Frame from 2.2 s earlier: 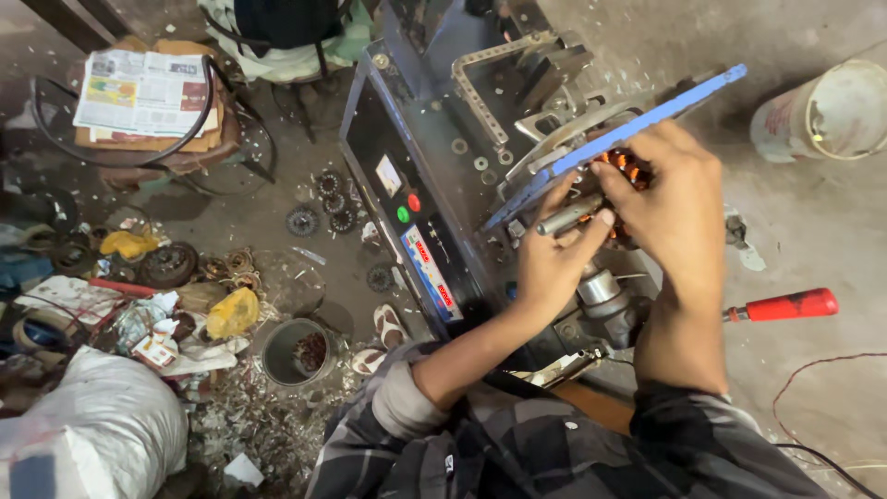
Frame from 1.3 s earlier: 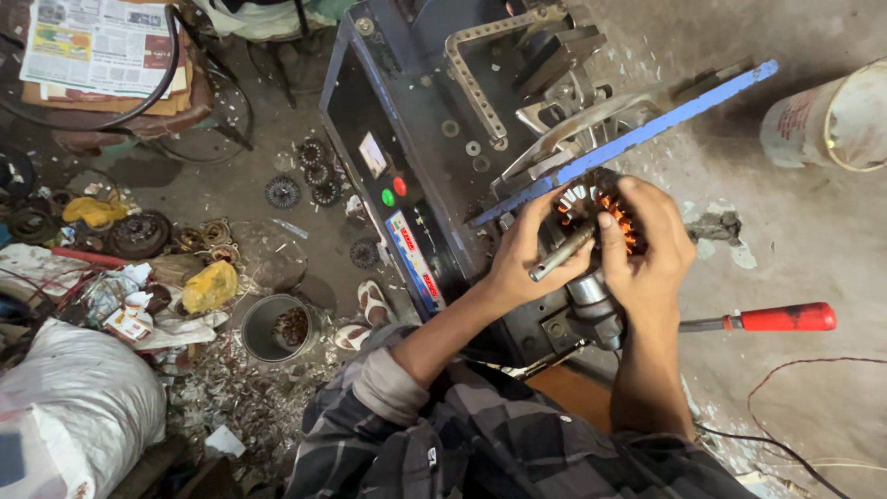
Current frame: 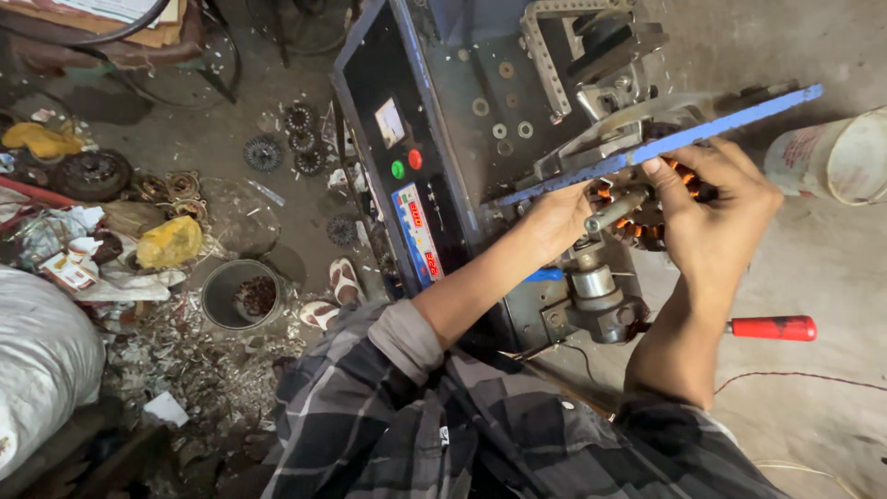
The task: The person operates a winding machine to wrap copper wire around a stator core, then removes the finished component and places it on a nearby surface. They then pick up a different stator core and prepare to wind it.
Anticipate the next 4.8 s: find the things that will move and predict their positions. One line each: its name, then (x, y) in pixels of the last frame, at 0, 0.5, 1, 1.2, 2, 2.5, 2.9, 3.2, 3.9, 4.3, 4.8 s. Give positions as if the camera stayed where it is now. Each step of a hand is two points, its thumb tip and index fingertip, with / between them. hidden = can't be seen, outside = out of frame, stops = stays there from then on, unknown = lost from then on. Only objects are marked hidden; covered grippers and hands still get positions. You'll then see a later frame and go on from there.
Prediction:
stator core with copper windings and steel shaft: (644, 197) (656, 193) (651, 200) (647, 202) (661, 190) (657, 204) (653, 214) stops
left hand: (596, 163)/(607, 154) (603, 186)/(620, 164) (405, 178)/(397, 169) (392, 183)/(379, 161) (530, 232)/(555, 233) (595, 182)/(624, 184) (588, 189)/(612, 191) (589, 194)/(612, 194) (592, 197)/(615, 192) (580, 193)/(606, 194) (560, 191)/(586, 190)
right hand: (653, 165)/(672, 140) (648, 162)/(664, 125) (638, 183)/(648, 158) (629, 197)/(637, 172) (657, 163)/(664, 133) (659, 168)/(666, 130) (659, 168)/(670, 130) (657, 167)/(670, 132) (660, 167)/(670, 126) stops

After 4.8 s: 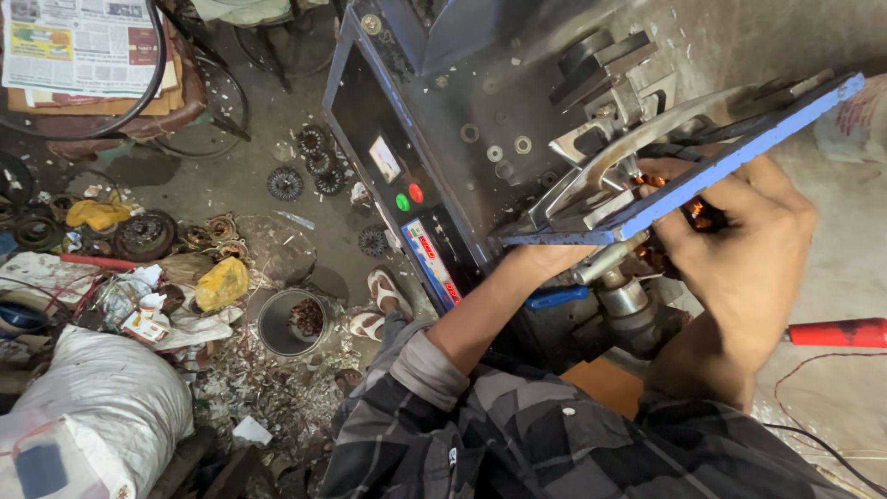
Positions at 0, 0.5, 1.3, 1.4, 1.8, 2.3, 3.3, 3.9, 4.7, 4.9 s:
left hand: (574, 193)/(602, 189) (579, 188)/(606, 185) (619, 219)/(625, 196) (619, 221)/(625, 196) (616, 225)/(625, 201) (615, 225)/(621, 202) (624, 218)/(635, 196) (593, 186)/(626, 179) (594, 196)/(620, 186) (581, 186)/(613, 181)
right hand: (656, 194)/(659, 150) (656, 199)/(662, 156) (650, 197)/(658, 154) (654, 196)/(659, 157) stops

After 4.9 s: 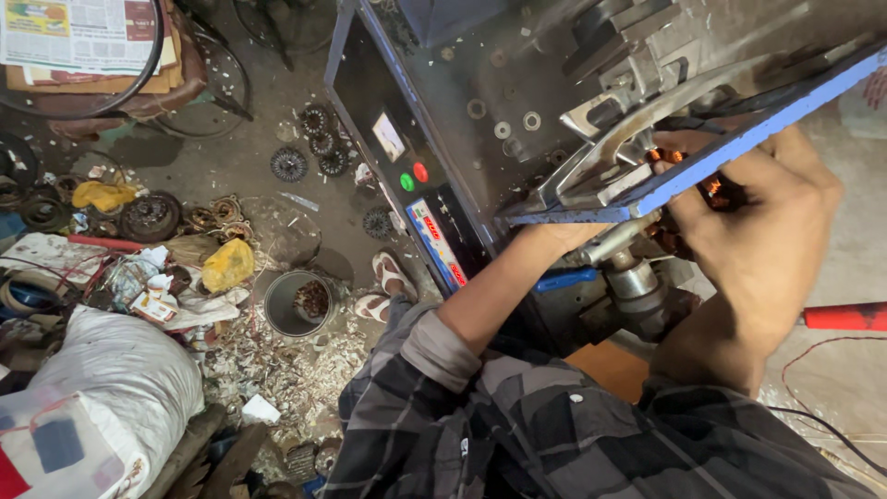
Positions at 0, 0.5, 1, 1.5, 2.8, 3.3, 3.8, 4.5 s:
left hand: (591, 164)/(624, 158) (587, 168)/(618, 162) (581, 164)/(613, 158) (586, 166)/(617, 166) (593, 168)/(622, 162) (596, 168)/(628, 168) (597, 169)/(629, 164) (555, 328)/(579, 295)

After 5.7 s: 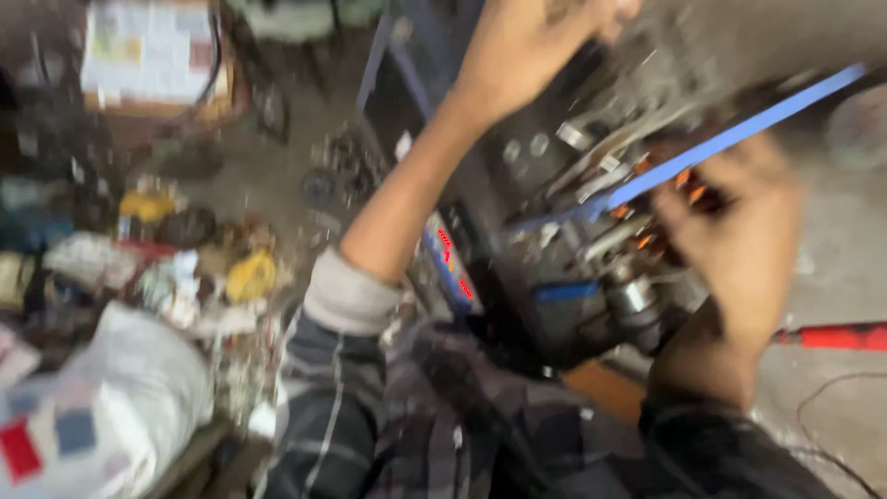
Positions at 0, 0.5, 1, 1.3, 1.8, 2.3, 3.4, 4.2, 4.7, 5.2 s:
stator core with copper windings and steel shaft: (665, 208) (680, 209) (677, 203) (678, 228) (667, 232) (699, 227) (688, 202) (685, 206) (676, 204) (688, 207)
right hand: (658, 193)/(665, 147) (672, 190)/(677, 165) (690, 200)/(696, 161) (672, 215)/(725, 177) (667, 214)/(677, 205) (707, 215)/(724, 195) (670, 172)/(678, 139) (670, 170)/(681, 152) (668, 182)/(676, 148) (662, 172)/(673, 142)

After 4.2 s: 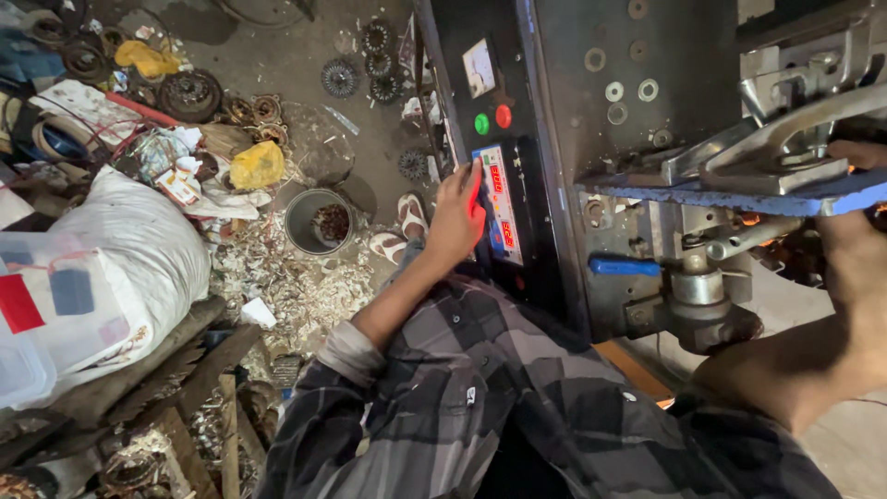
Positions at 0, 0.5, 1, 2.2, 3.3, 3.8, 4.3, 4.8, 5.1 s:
stator core with copper windings and steel shaft: (811, 222) (820, 225) (805, 220) (774, 210) (782, 202) (789, 202) (778, 218) (788, 209) (801, 200)
left hand: (476, 206)/(476, 164) (552, 225)/(567, 212) (731, 209)/(754, 187) (690, 194)/(708, 170) (716, 174)/(733, 169) (724, 175)/(745, 175) (695, 164)/(722, 166) (716, 174)/(747, 160) (730, 159)/(757, 154)
right hand: (813, 177)/(830, 158) (819, 196)/(853, 159) (826, 186)/(864, 154) (829, 191)/(872, 146) (815, 178)/(861, 138) (815, 179)/(867, 137) (819, 182)/(855, 151) (819, 179)/(867, 135) (821, 182)/(865, 137)

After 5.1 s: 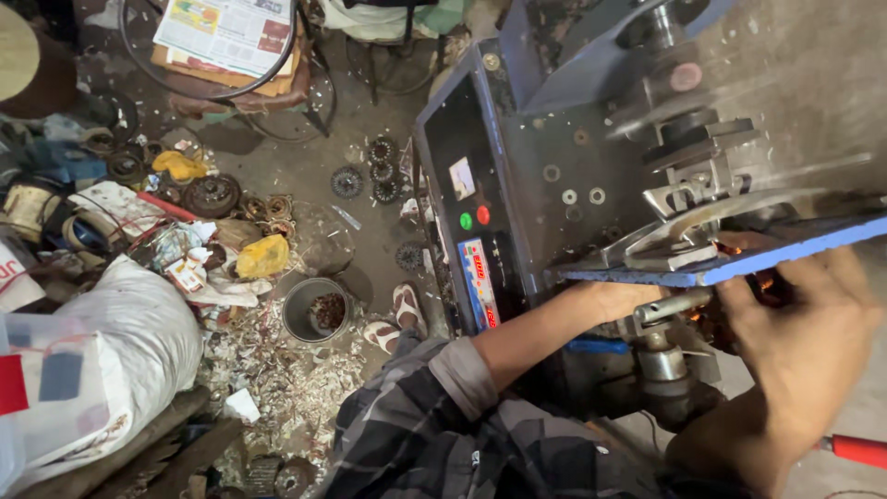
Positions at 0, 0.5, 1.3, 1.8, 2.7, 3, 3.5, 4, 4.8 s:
stator core with copper windings and steel shaft: (730, 288) (731, 290) (701, 297) (675, 298) (711, 296) (712, 293) (716, 291) (720, 295) (724, 296)
left hand: (677, 254)/(699, 250) (670, 266)/(691, 247) (654, 273)/(671, 259) (643, 254)/(667, 246) (665, 269)/(673, 259) (677, 266)/(690, 248) (670, 266)/(688, 247) stops
right hand: (725, 273)/(745, 239) (716, 270)/(739, 241) (718, 283)/(736, 256) (710, 288)/(724, 262) (722, 280)/(740, 256) (723, 277)/(744, 253) (723, 280)/(737, 251) stops

